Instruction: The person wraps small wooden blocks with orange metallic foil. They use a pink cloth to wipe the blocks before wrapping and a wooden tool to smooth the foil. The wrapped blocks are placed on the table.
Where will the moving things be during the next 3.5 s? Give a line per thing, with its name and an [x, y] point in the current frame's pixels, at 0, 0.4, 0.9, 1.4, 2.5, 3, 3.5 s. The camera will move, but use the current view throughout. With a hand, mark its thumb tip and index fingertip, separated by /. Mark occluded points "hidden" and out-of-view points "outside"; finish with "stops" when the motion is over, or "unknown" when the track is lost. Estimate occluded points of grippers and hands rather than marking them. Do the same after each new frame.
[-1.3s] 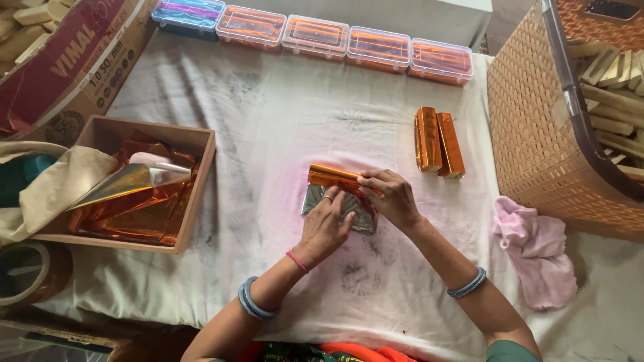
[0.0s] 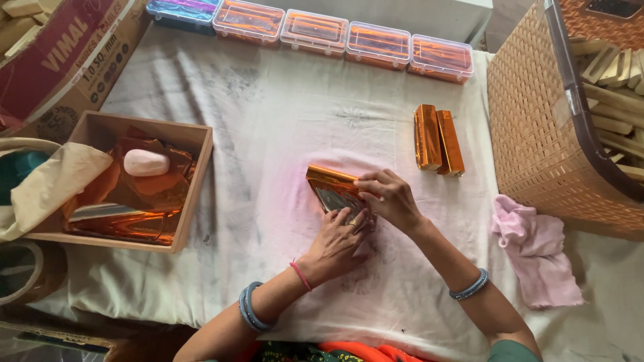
block wrapped in orange foil: [337, 182] [336, 183] [337, 187] [335, 191] [339, 198] [339, 203] [336, 208]
left hand: [367, 257]/[371, 223] [373, 266]/[371, 224] [373, 267]/[372, 224] [373, 266]/[369, 222] [322, 202]/[324, 189] [319, 205]/[318, 187] [317, 216]/[313, 202]
right hand: [363, 195]/[358, 183] [360, 198]/[358, 185] [362, 200]/[354, 183] [359, 206]/[354, 190] [363, 210]/[357, 199] [364, 211]/[358, 193] [368, 213]/[360, 202]

